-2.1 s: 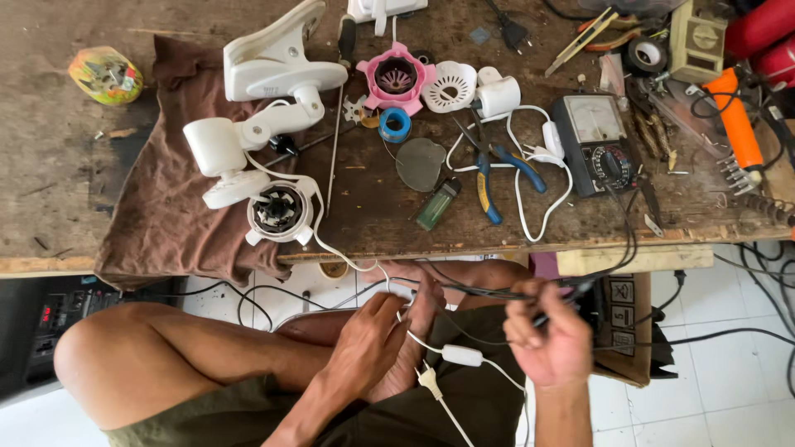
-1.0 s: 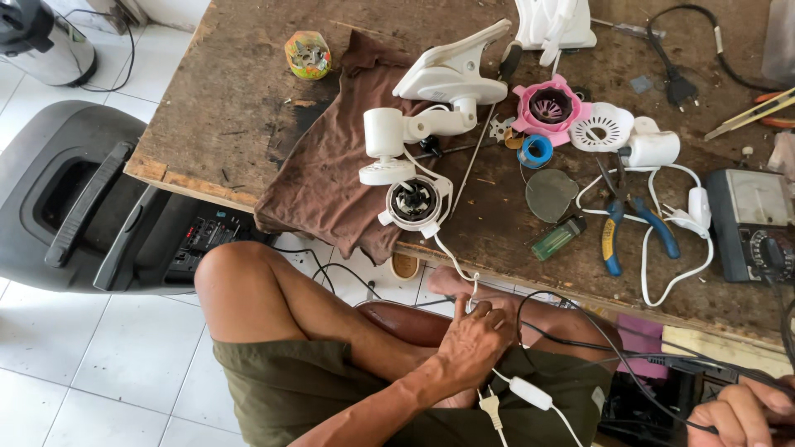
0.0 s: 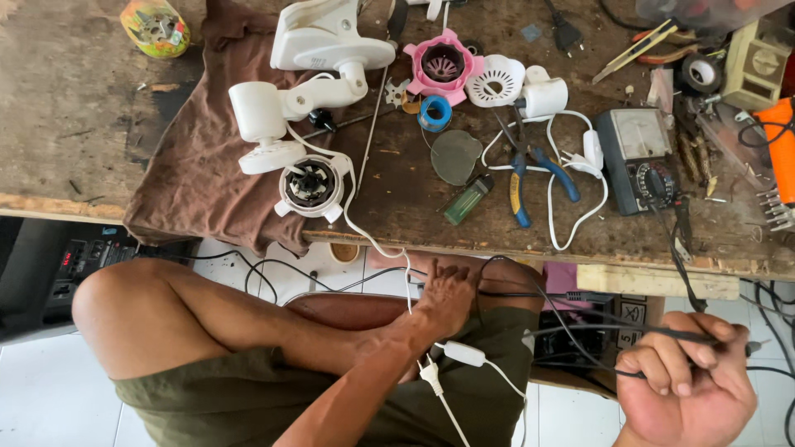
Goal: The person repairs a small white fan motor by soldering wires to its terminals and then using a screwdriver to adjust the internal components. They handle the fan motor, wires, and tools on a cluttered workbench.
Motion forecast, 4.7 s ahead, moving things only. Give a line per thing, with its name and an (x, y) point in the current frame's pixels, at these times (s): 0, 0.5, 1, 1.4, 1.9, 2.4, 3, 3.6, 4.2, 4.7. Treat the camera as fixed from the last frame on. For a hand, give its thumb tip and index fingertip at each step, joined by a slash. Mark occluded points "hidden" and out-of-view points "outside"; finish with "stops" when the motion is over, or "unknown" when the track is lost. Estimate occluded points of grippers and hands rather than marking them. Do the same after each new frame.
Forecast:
black multimeter probe: (724, 350) (651, 351) (582, 352) (534, 353) (746, 400) hidden hidden (420, 272) (374, 239) (348, 236)
olive-grey multimeter probe: hidden hidden hidden hidden (348, 362) (247, 339) (257, 311) (231, 264) (265, 269) (268, 270)
white power cord with inline switch: (463, 354) (463, 354) (463, 354) (463, 354) (410, 372) (378, 341) stops
left hand: (456, 306)/(474, 273) (485, 287)/(478, 294) (502, 314)/(515, 303) (501, 321)/(516, 290) (290, 335)/(293, 324) (254, 319)/(299, 286) (320, 289)/(330, 258) (260, 234)/(273, 199) (301, 234)/(291, 208) (304, 234)/(294, 213)

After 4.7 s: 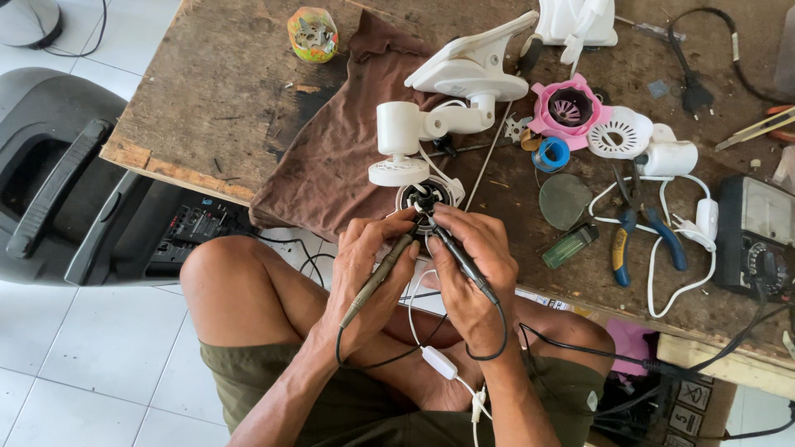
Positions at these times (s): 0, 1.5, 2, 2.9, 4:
right hand: (431, 237)/(433, 214) (438, 233)/(438, 213) (450, 238)/(449, 215) (455, 239)/(444, 216) (448, 236)/(444, 216)

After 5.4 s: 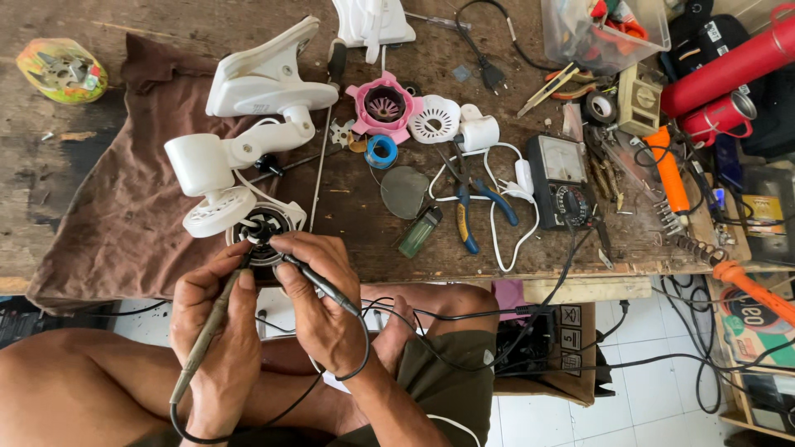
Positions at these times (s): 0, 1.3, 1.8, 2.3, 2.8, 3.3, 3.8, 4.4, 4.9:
round white fan motor: (262, 231) (262, 231) (262, 231) (262, 231) (262, 231) (256, 225) (250, 223) stops
black multimeter probe: (319, 282) (190, 326) (254, 297) (279, 290) (233, 337) (228, 315) (252, 287) (327, 202) (249, 229)
olive-grey multimeter probe: (209, 329) (209, 331) (198, 343) (179, 354) (189, 316) (170, 251) (172, 249) (252, 399) (278, 351)
white vented motor cover: (219, 211) (219, 211) (219, 211) (219, 211) (219, 211) (212, 188) (206, 181) stops
left hand: (242, 274)/(233, 265) (246, 274)/(240, 259) (241, 278)/(236, 264) (226, 278)/(222, 265) (209, 260)/(181, 227) (214, 202)/(179, 168) (209, 210)/(164, 158) (245, 334)/(241, 289) (257, 307)/(262, 284)
right hand: (284, 266)/(273, 242) (266, 272)/(261, 248) (282, 270)/(275, 248) (275, 270)/(266, 247) (274, 271)/(305, 221) (288, 253)/(289, 234) (324, 240)/(322, 209) (406, 216)/(386, 146) (304, 316)/(307, 274)

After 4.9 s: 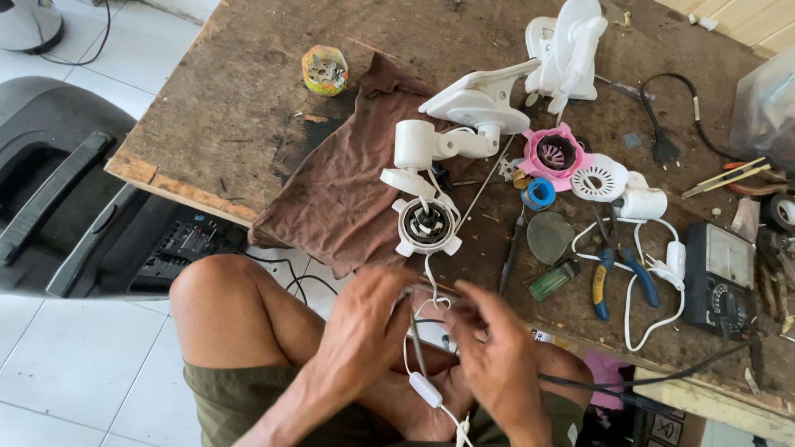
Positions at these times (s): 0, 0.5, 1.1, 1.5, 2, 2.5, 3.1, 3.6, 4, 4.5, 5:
white clip-on fan body: (462, 139) (462, 139) (472, 137) (479, 140) (467, 141) (472, 143) (468, 149) stops
white vented motor cover: (407, 183) (407, 183) (439, 176) (448, 183) (415, 181) (426, 189) (424, 196) stops
white power cord with inline switch: (425, 389) (430, 333) (440, 351) stops
left hand: (409, 297)/(418, 280) (418, 229)/(419, 214) (435, 247)/(425, 221) (437, 240)/(429, 224) (413, 229)/(416, 223) (417, 225)/(425, 219) (429, 253)/(417, 236) (416, 240)/(410, 239) (423, 243)/(430, 233) (420, 229)/(421, 224) (393, 204)/(392, 203)
right hand: (445, 320)/(453, 284) (416, 212)/(434, 204) (438, 206)/(442, 202) (446, 213)/(450, 211) (430, 208)/(435, 206) (447, 210)/(449, 208) (438, 215)/(442, 211) stops

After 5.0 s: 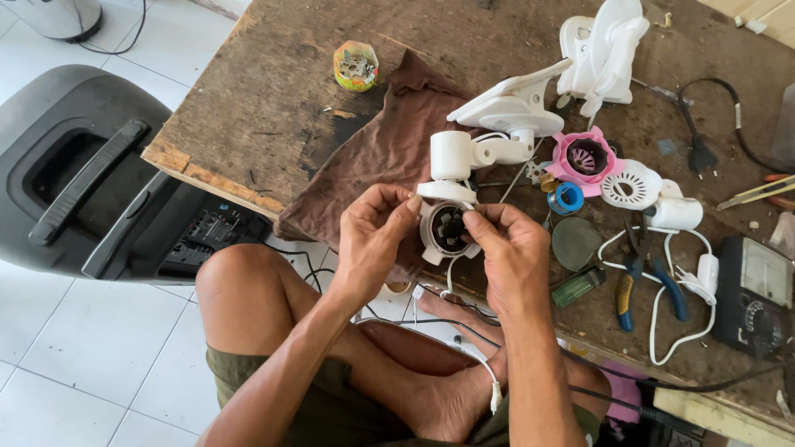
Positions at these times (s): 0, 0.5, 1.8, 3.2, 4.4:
round white fan motor: (450, 228) (451, 228) (443, 236) (427, 238) (462, 194)
left hand: (418, 201)/(418, 200) (343, 125)/(331, 113) (443, 257)/(429, 209) (442, 269)/(419, 199) (457, 211)/(453, 165)
right hand: (466, 213)/(470, 211) (466, 212)/(471, 210) (480, 164)/(480, 161) (432, 250)/(447, 255) (527, 292)/(538, 273)

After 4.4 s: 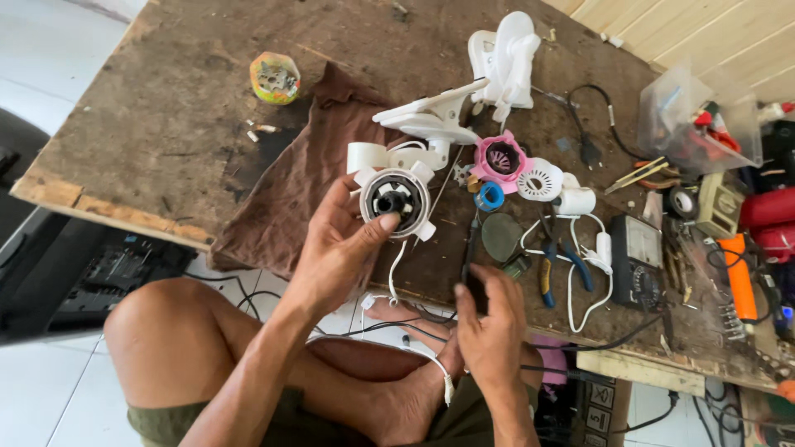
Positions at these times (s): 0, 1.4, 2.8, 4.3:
round white fan motor: (394, 202) (371, 179) (750, 378) outside
left hand: (391, 219)/(382, 174) (380, 199)/(350, 146) outside/(782, 323) outside
right hand: (462, 286)/(470, 267) (413, 229)/(409, 213) (682, 399)/outside outside

